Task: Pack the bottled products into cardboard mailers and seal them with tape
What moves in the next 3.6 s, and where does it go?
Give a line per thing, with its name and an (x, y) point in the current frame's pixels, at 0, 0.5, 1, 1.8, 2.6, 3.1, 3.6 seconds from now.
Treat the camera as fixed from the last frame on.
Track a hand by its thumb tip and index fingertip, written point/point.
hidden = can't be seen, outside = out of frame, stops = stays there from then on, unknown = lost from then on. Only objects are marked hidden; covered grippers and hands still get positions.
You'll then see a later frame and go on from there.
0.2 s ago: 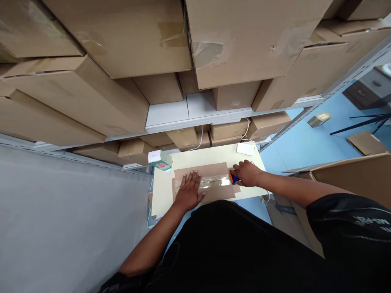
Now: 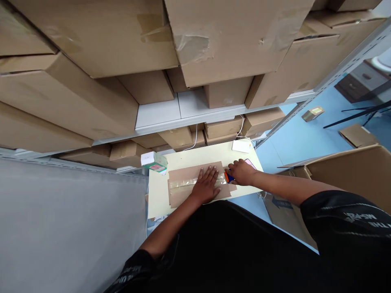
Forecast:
blue and orange tape dispenser: (230, 176) (235, 174) (245, 173) (248, 194) (239, 183) (236, 195) (236, 195)
right hand: (231, 183)/(226, 170) (230, 183)/(228, 172) (226, 182)/(224, 172) (246, 193)/(248, 186) (240, 182)/(239, 177) (223, 199)/(223, 191) (222, 194)/(221, 190)

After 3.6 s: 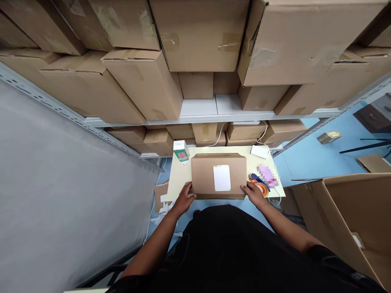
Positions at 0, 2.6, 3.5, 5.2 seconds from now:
long brown cardboard mailer box: (219, 176) (222, 170) (221, 171) (217, 198)
left hand: (195, 195)/(193, 181) (185, 175)/(191, 176) (204, 173)/(204, 169) (206, 238)/(187, 223)
right hand: (242, 186)/(240, 184) (254, 173)/(248, 173) (243, 170)/(242, 169) (233, 175)/(222, 172)

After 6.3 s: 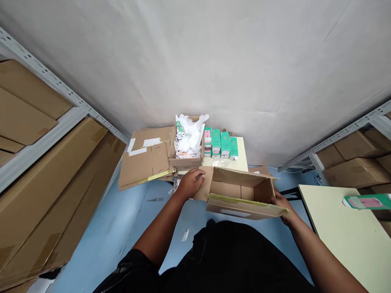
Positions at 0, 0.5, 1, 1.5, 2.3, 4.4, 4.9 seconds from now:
long brown cardboard mailer box: (240, 194) (232, 182) (235, 178) (234, 178) (227, 183) (370, 244) (375, 241)
crumpled white packing paper: hidden hidden hidden (179, 142) (218, 166) (367, 239) (375, 240)
left hand: (203, 176)/(205, 175) (189, 157)/(189, 155) (187, 151)/(186, 146) (177, 139)/(177, 138) (212, 166)/(216, 163) (355, 213)/(341, 202) (360, 198)/(350, 201)
right hand: (270, 200)/(263, 191) (258, 181)/(253, 176) (261, 178)/(256, 171) (260, 178)/(255, 172) (254, 182)/(248, 175) outside outside

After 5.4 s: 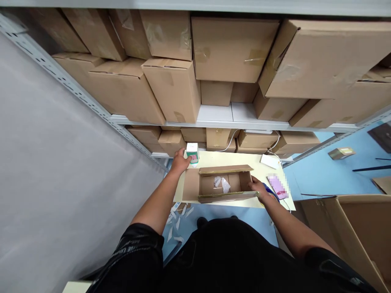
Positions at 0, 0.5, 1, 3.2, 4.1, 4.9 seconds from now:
green and white product carton: (192, 153) (193, 151) (194, 152) (196, 146) (216, 168) (219, 184)
left hand: (190, 156)/(185, 149) (198, 152)/(192, 145) (200, 152)/(191, 144) (195, 144)/(191, 142) (207, 168)/(212, 170) (204, 184)/(206, 177)
right hand: (249, 185)/(244, 177) (249, 184)/(244, 177) (254, 179)/(254, 174) (201, 145)/(196, 136) (217, 174)/(206, 155) (229, 192)/(216, 181)

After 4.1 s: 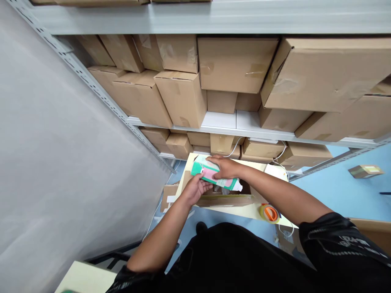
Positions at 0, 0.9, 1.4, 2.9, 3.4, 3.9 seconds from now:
long brown cardboard mailer box: (225, 192) (225, 187) (224, 190) (223, 188) (223, 188) (210, 191)
green and white product carton: (215, 173) (217, 189) (214, 191) (220, 195) (223, 195) (212, 198)
left hand: (204, 172)/(209, 174) (201, 187)/(204, 180) (207, 193)/(208, 190) (200, 200)/(200, 200) (201, 204)/(201, 208) unknown
right hand: (213, 179)/(205, 159) (225, 199)/(213, 185) (223, 200)/(213, 189) (248, 200)/(249, 200) (247, 194)/(248, 198) (236, 185)/(236, 185)

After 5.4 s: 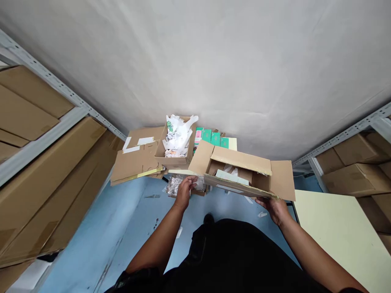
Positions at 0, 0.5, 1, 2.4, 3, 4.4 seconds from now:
long brown cardboard mailer box: (237, 173) (229, 172) (231, 176) (234, 175) (258, 180) outside
green and white product carton: (232, 178) (222, 180) (222, 182) (239, 186) (261, 192) outside
crumpled white packing paper: (232, 170) (221, 173) (222, 174) hidden hidden hidden
white paper sheet: hidden hidden (179, 146) (222, 175) (245, 176) outside
left hand: (191, 180)/(195, 177) (178, 150)/(177, 146) (184, 141)/(183, 142) (196, 155)/(199, 147) (220, 166)/(225, 168) (375, 237)/(364, 234)
right hand: (262, 193)/(264, 193) (250, 193)/(254, 194) (250, 197)/(253, 201) (256, 197)/(258, 200) (279, 213)/(279, 213) outside

